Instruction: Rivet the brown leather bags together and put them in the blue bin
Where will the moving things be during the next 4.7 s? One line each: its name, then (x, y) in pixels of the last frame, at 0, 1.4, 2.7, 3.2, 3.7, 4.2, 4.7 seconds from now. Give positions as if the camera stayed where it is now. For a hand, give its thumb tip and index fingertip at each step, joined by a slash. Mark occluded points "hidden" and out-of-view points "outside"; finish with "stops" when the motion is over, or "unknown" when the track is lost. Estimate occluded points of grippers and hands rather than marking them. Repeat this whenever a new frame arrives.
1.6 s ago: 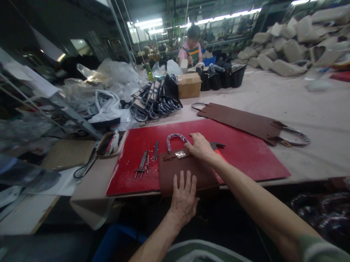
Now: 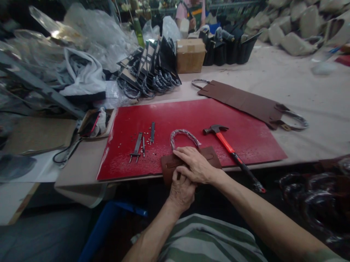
two-pronged metal punch: (137, 147) (137, 147) (130, 145) (132, 153) (138, 161) (154, 166) (155, 165)
left hand: (195, 183)/(198, 174) (163, 167)/(161, 155) (134, 146)/(129, 149) (140, 153)/(138, 150) (152, 162)/(150, 157) (164, 165)/(164, 161) (165, 165)/(165, 162)
right hand: (178, 168)/(173, 153) (179, 173)/(172, 154) (179, 174)/(172, 154) stops

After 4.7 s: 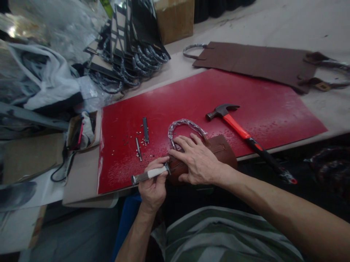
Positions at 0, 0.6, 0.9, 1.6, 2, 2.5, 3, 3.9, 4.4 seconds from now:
brown leather bag with silver clasp: (202, 160) (203, 160) (202, 160) (201, 162) (202, 164) (203, 164) (204, 167) stops
two-pronged metal punch: (151, 174) (152, 181) (150, 182) (149, 181) (149, 183) (155, 173) (162, 170) (168, 169) (169, 168)
claw hammer with orange and black handle: (247, 138) (247, 138) (247, 138) (247, 138) (247, 138) (247, 138) (245, 136) (247, 145) (279, 172)
left hand: (164, 170)/(164, 167) (164, 174)/(163, 169) (165, 173)/(163, 169) (164, 175)/(162, 170) (165, 176)/(164, 172) (167, 171)/(170, 168) (170, 171)/(172, 167) (171, 171)/(174, 166) (172, 171)/(175, 167)
right hand: (181, 177)/(169, 151) (181, 178)/(170, 152) (178, 177)/(171, 153) (180, 178)/(171, 155) (180, 179)/(171, 156) (180, 179)/(171, 156) (230, 142)/(227, 127) (240, 137)/(243, 143) unknown

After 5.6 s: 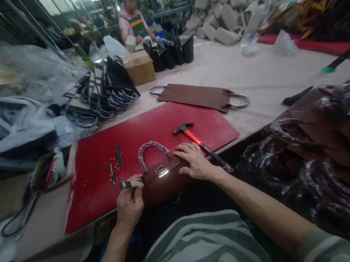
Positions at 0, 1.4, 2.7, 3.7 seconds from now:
two-pronged metal punch: (132, 185) (168, 173) (168, 168) (175, 162)
left hand: (139, 185)/(141, 181) (176, 168)/(177, 163) (176, 165)/(178, 161) (179, 163)/(180, 160)
right hand: (179, 172)/(173, 154) (179, 174)/(174, 156) (180, 170)/(174, 155) (202, 148)/(201, 145)

